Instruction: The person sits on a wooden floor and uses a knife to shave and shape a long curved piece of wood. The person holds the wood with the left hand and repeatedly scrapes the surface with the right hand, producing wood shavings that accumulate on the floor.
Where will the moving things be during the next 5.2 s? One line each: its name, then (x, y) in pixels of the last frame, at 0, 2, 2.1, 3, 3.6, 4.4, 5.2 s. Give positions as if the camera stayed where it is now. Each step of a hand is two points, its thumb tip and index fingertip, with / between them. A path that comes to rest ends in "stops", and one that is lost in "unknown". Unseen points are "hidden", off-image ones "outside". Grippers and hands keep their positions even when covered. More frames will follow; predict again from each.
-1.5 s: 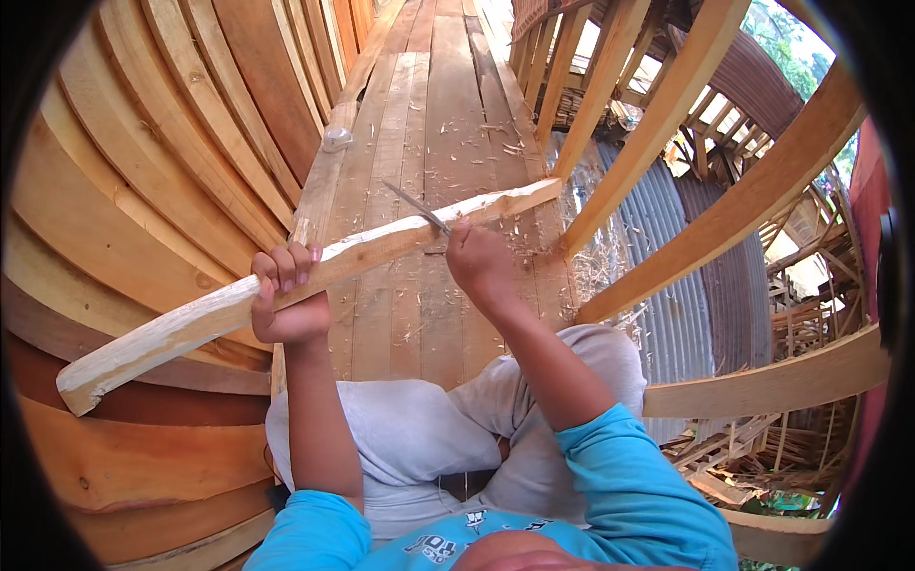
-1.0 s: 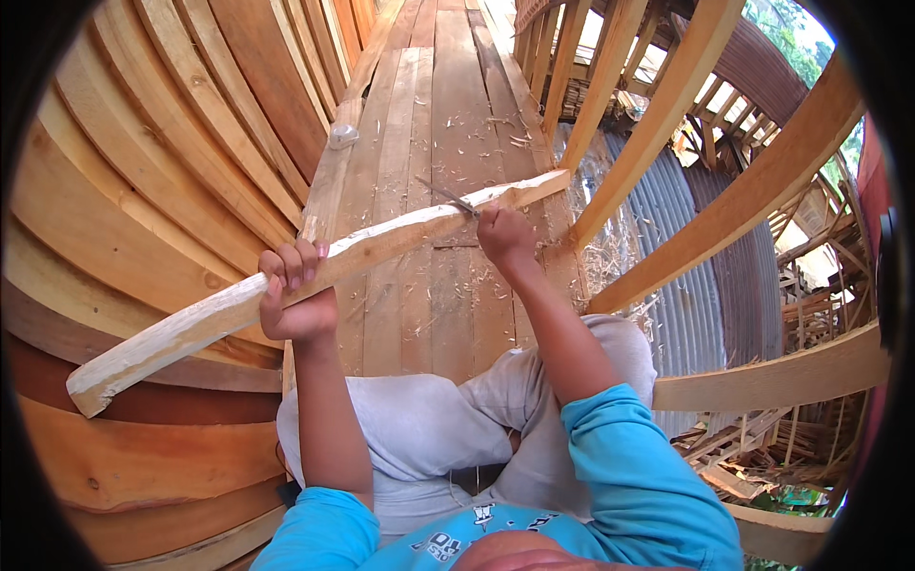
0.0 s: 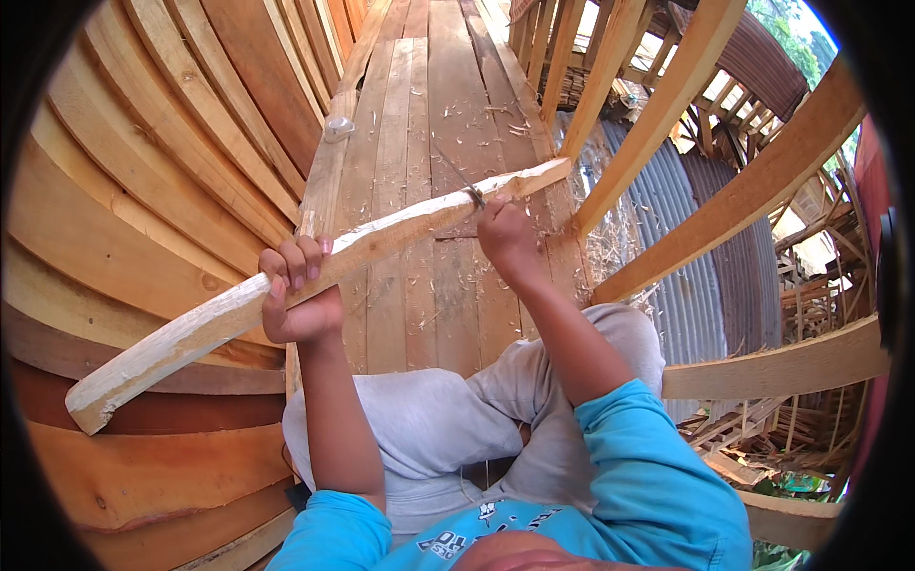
long curved piece of wood: hidden (351, 249) (355, 249) (341, 255) (332, 262) (344, 253) (344, 251)
knife with dark handle: (467, 186) (508, 179) (511, 181) (494, 186) (456, 199) (527, 182) (564, 186)
right hand: (493, 195)/(493, 223) (507, 188)/(506, 215) (517, 187)/(514, 212) (521, 185)/(523, 210) (506, 184)/(508, 210) (542, 188)/(538, 208) (565, 204)/(564, 216)

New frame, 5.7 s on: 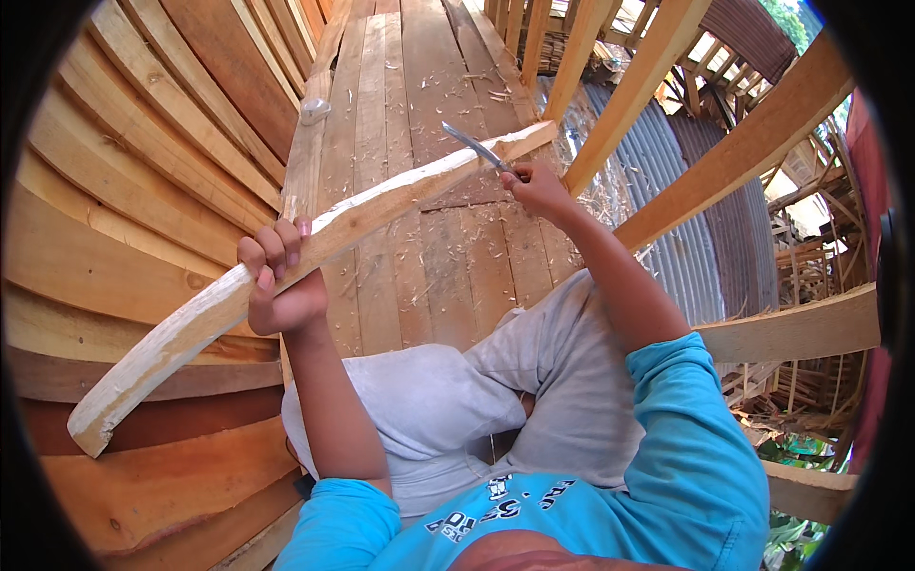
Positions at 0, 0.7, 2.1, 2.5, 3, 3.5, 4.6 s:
knife with dark handle: (486, 153) (478, 167) (466, 178) (467, 174) (443, 176) (467, 167) (423, 224)
left hand: (268, 279)/(261, 275) (265, 281)/(258, 277) (266, 281)/(259, 274) (267, 277)/(260, 271) (264, 281)/(257, 275) (296, 271)/(270, 211) (412, 225)/(436, 220)
right hand: (503, 178)/(510, 189) (493, 188)/(511, 210) (488, 211)/(504, 212) (496, 189)/(498, 211) (475, 185)/(489, 189) (477, 183)/(480, 171) (446, 238)/(466, 234)

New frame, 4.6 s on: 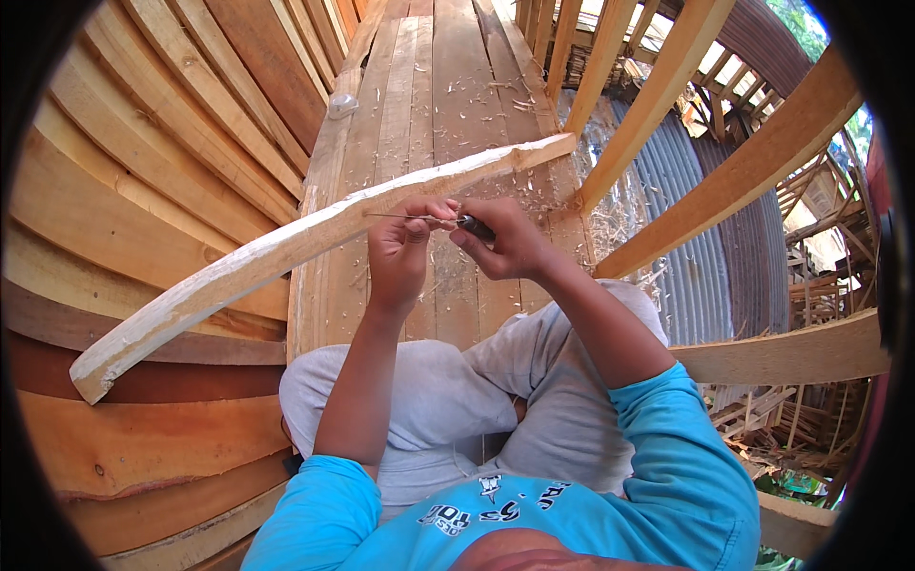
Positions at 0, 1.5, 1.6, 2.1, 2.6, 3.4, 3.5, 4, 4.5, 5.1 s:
knife with dark handle: (433, 220) (424, 230) (423, 229) (418, 232) (440, 237) (419, 210) (420, 214) (425, 219) (430, 221) (484, 147)
left hand: (420, 218)/(445, 217) (415, 230)/(413, 208) (413, 228)/(410, 204) (414, 241)/(434, 233) (409, 234)/(455, 226) (370, 198)/(413, 189) (368, 198)/(414, 192) (357, 196)/(418, 205) (362, 192)/(423, 212) (409, 279)/(422, 254)
right hand: (454, 236)/(474, 234) (437, 239)/(472, 248) (436, 241)/(470, 250) (440, 250)/(447, 244) (449, 258)/(450, 259) (455, 218)/(464, 215) (455, 223)/(458, 218) (447, 232)/(454, 238) (453, 235)/(475, 248) (492, 182)/(495, 183)

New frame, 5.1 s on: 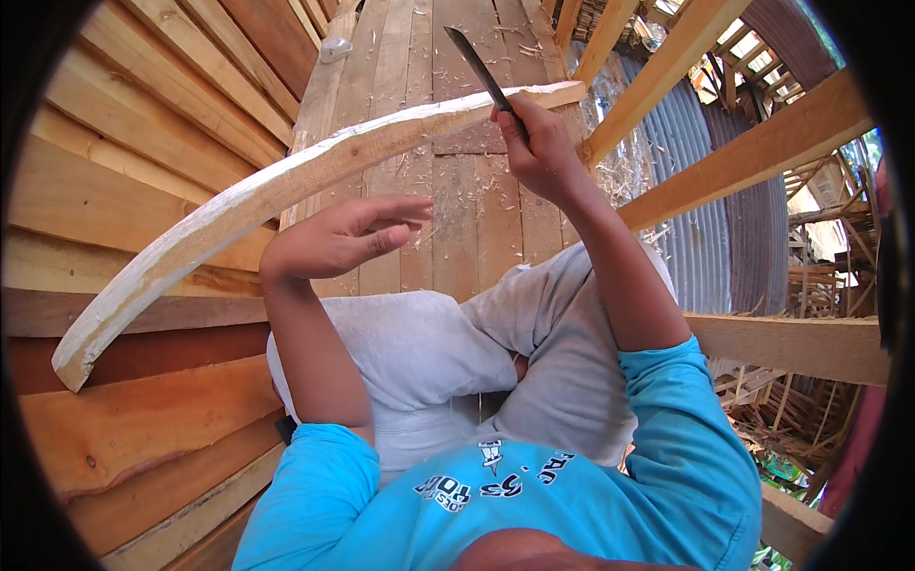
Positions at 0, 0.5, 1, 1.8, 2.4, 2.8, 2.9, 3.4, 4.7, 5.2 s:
knife with dark handle: (490, 84) (479, 110) (468, 114) (447, 117) (493, 102) (487, 117) (482, 117) (453, 111) (483, 101) (445, 111)
left hand: (403, 224)/(419, 197) (263, 239)/(274, 127) (238, 222)/(241, 210) (242, 223)/(241, 214) stops
right hand: (499, 121)/(501, 123) (496, 121)/(503, 153) (480, 135)/(484, 158) (483, 115)/(492, 141) (515, 112)/(514, 147) (507, 141)/(504, 164) (506, 141)/(501, 165) (479, 126)/(485, 135) (508, 100)/(513, 125) (488, 103)/(494, 131)

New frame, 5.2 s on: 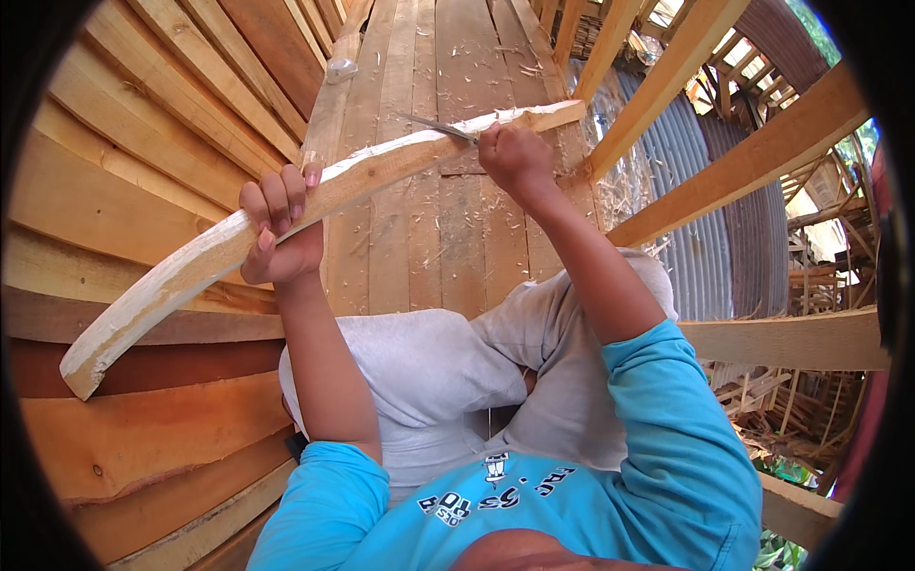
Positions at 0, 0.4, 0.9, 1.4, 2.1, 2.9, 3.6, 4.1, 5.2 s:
knife with dark handle: (452, 131) (430, 136) (450, 123) (455, 122) (463, 119) (475, 120) (494, 135) (495, 145) (463, 122)
right hand: (493, 124)/(499, 150) (473, 132)/(486, 161) (484, 120)/(493, 149) (480, 121)/(493, 154) (488, 122)/(499, 155) (506, 118)/(521, 161) (514, 162)/(524, 171) (511, 141)/(529, 171) (491, 135)/(500, 156)

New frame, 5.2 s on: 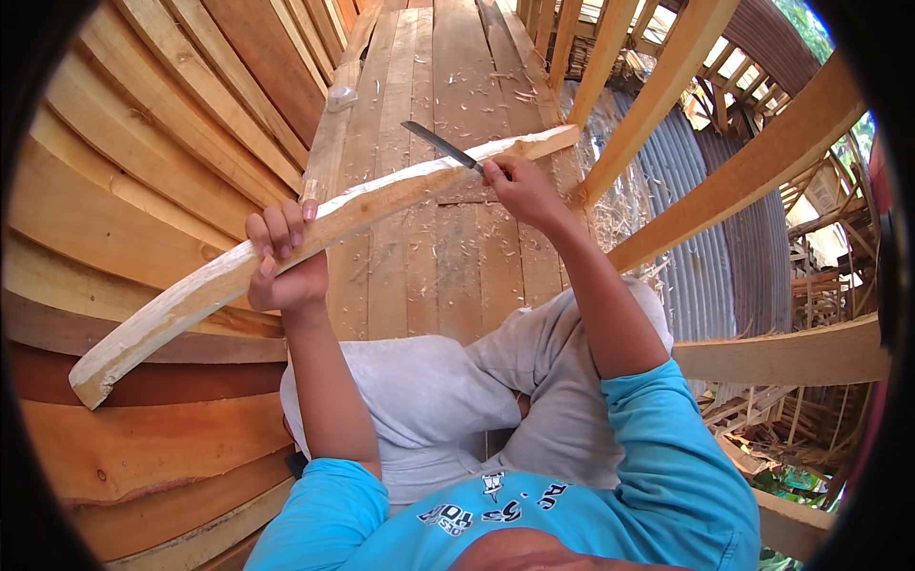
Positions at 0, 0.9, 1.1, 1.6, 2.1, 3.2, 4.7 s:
knife with dark handle: (457, 154) (500, 148) (438, 165) (470, 154) (436, 161) (491, 150) (477, 154)
right hand: (484, 166)/(494, 187) (513, 148)/(514, 171) (478, 163)/(488, 190) (507, 157)/(513, 177) (481, 162)/(490, 183) (508, 152)/(512, 173) (509, 154)/(514, 178)

